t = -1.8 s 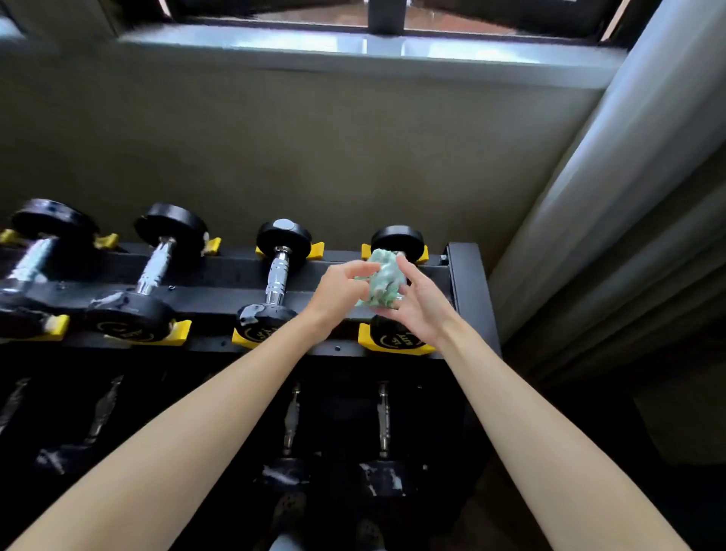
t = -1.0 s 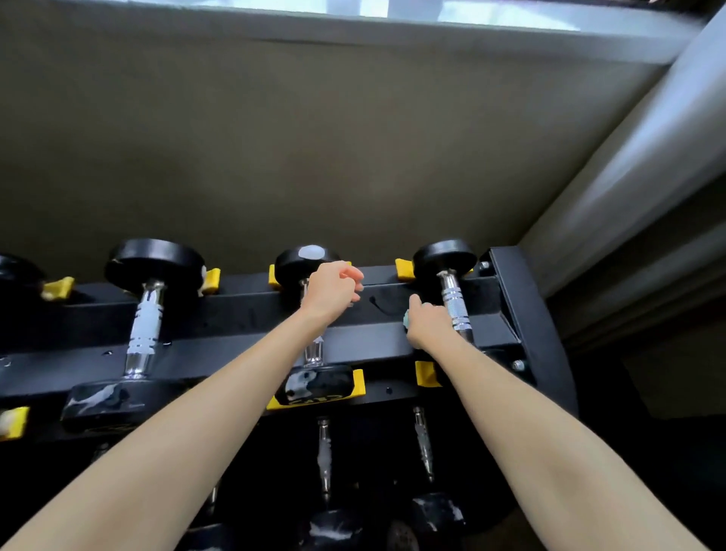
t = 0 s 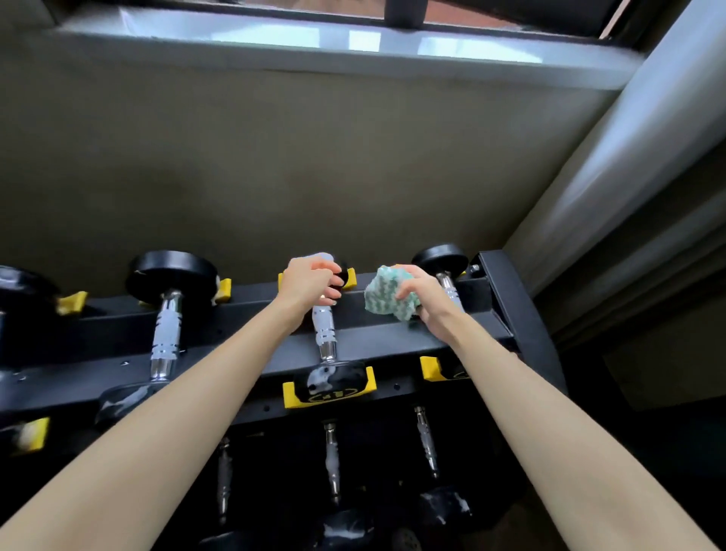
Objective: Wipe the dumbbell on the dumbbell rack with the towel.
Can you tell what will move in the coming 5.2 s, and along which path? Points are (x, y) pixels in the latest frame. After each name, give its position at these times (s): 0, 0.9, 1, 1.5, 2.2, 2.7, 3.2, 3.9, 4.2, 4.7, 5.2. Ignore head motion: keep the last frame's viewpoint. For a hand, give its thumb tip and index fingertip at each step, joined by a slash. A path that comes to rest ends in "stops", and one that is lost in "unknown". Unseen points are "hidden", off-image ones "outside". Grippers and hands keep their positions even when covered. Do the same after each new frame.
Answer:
green and white towel: (389, 293) (303, 322) (306, 330) (337, 346) (380, 298) (365, 301) (382, 292) (336, 287) (316, 304) (331, 348) (345, 294)
left hand: (319, 279)/(340, 272) (255, 320)/(270, 312) (253, 321)/(268, 313) (269, 342)/(283, 340) (353, 299)/(358, 308) (350, 266)/(359, 265) (362, 316)/(379, 312) (285, 328)/(287, 319) (283, 335)/(287, 338) (284, 343)/(285, 344) (291, 370)/(295, 361)
right hand: (396, 300)/(383, 275) (302, 315)/(295, 324) (304, 323)/(300, 334) (348, 340)/(322, 344) (402, 294)/(364, 274) (377, 322)/(375, 296) (384, 280)/(370, 276) (328, 294)/(333, 274) (319, 315)/(304, 298) (329, 356)/(332, 360) (342, 293)/(339, 279)

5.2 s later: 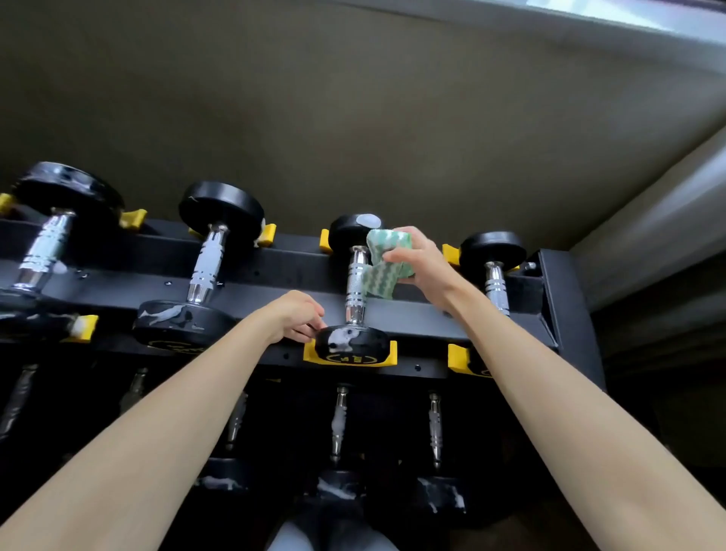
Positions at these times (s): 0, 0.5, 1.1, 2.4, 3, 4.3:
green and white towel: (386, 260) (341, 280) (346, 309) (422, 325) (416, 302) (393, 335)
left hand: (317, 325)/(322, 317) (314, 328)/(322, 318) (308, 331)/(324, 325) (348, 303)/(367, 308) (389, 269)/(390, 276) (300, 326)/(326, 314)
right hand: (382, 258)/(382, 243) (359, 281)/(350, 262) (358, 322)/(365, 302) (440, 326)/(427, 308) (419, 310)/(435, 292) (390, 334)/(396, 314)

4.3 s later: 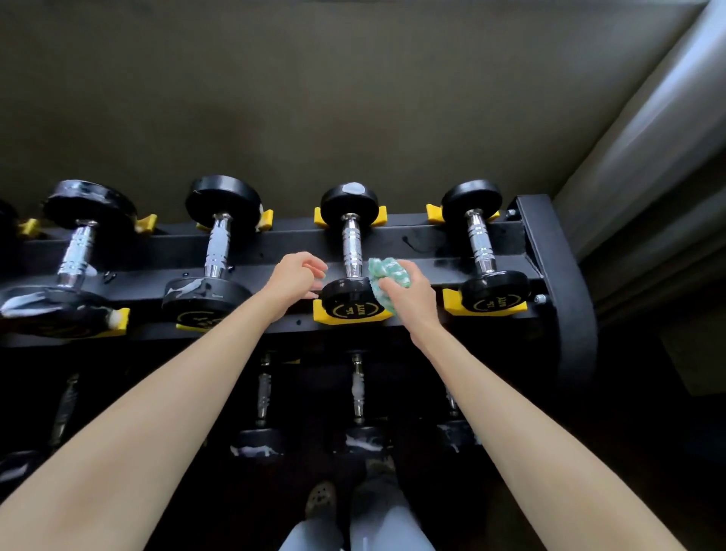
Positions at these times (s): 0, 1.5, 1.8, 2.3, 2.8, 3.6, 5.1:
green and white towel: (387, 279) (359, 318) (346, 311) (310, 342) (341, 328) (416, 274) (351, 174)
left hand: (305, 284)/(326, 271) (290, 282)/(314, 277) (284, 290)/(302, 285) (260, 288)/(281, 288) (287, 282)/(305, 283) (311, 266)/(327, 266) (354, 241)/(344, 239)
right hand: (383, 278)/(387, 262) (360, 314)/(372, 308) (349, 303)/(359, 310) (310, 330)/(323, 335) (338, 317)/(338, 322) (420, 273)/(418, 275) (357, 180)/(351, 165)

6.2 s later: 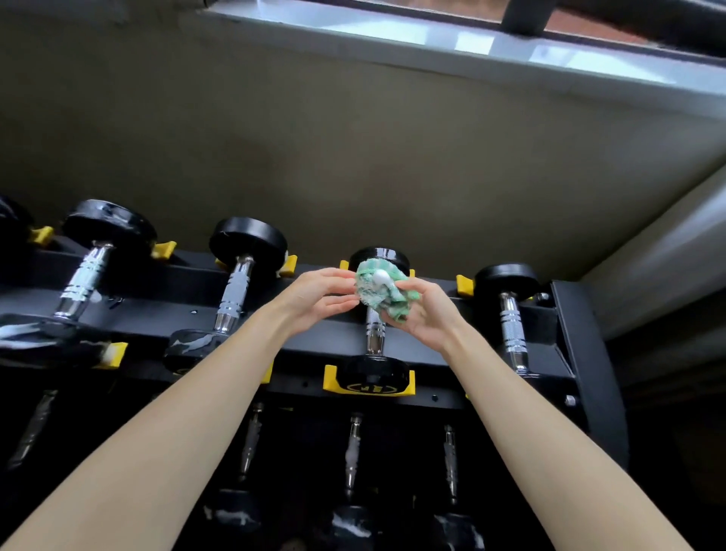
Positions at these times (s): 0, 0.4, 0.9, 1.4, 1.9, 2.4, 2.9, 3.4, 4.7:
green and white towel: (383, 287) (390, 297) (411, 293) (445, 278) (436, 270) (411, 260) (387, 245) (332, 309) (141, 359)
small black dumbbell with chrome handle: (375, 322) (375, 322) (375, 322) (375, 322) (362, 313) (364, 315) (375, 316) stops
left hand: (356, 283)/(361, 279) (362, 279)/(360, 273) (391, 315)/(409, 299) (402, 309)/(360, 287) (368, 310)/(361, 304) (373, 312)/(365, 304) (371, 321)/(359, 321) (267, 289)/(272, 293) (110, 323)/(126, 329)
right hand: (391, 286)/(379, 281) (403, 310)/(402, 300) (430, 274)/(397, 280) (450, 276)/(454, 268) (438, 270)/(439, 259) (412, 263)/(409, 249) (389, 250)/(384, 235) (336, 310)/(330, 295) (139, 372)/(136, 359)

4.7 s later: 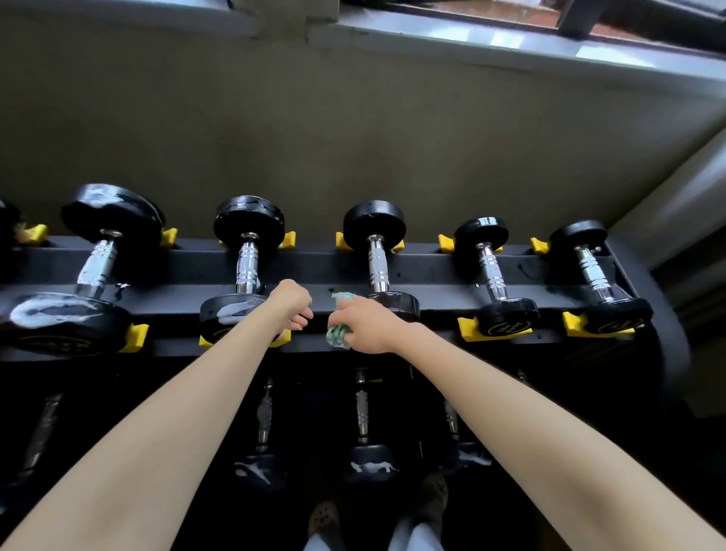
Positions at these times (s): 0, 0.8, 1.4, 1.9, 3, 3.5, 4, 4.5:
green and white towel: (339, 322) (408, 237) (379, 245) (384, 275) (396, 328) (425, 237) (433, 227) (427, 230)
left hand: (299, 297)/(308, 302) (385, 247)/(388, 239) (350, 240)/(353, 239) (347, 275)/(356, 270) (350, 323)/(355, 320) (398, 227)/(393, 221) (374, 223)/(387, 223) (382, 260)/(376, 256)
right hand: (345, 330)/(329, 324) (416, 227)/(402, 223) (400, 255)/(395, 239) (403, 290)/(395, 273) (414, 338)/(404, 323) (452, 247)/(439, 242) (429, 228)/(429, 218) (424, 233)/(431, 217)

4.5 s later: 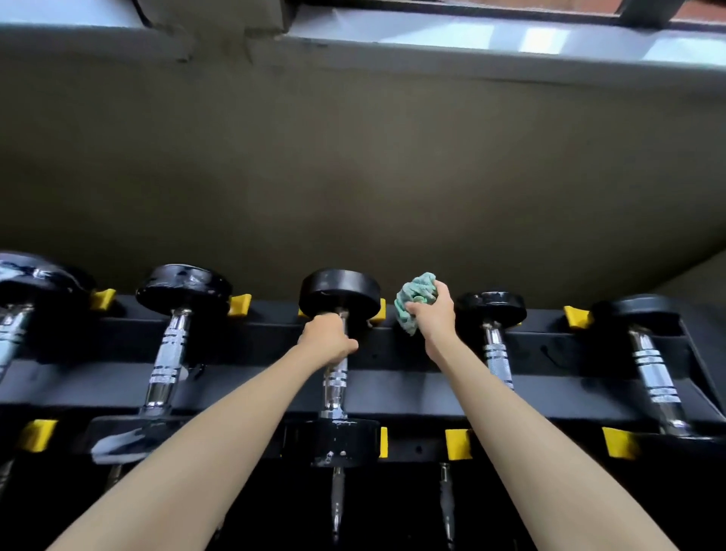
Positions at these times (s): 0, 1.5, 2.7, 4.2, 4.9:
green and white towel: (415, 300) (379, 300) (373, 315) (393, 306) (385, 327)
medium black dumbbell with chrome handle: (336, 364) (327, 365) (313, 365) (323, 368) (322, 368)
left hand: (348, 343)/(336, 345) (338, 347)/(333, 347) (328, 347)/(325, 349) (341, 352)/(333, 348) (339, 350)/(331, 349)
right hand: (409, 306)/(423, 280) (386, 307)/(370, 278) (386, 311)/(371, 316) (407, 329)/(406, 305) (391, 333)/(391, 314)

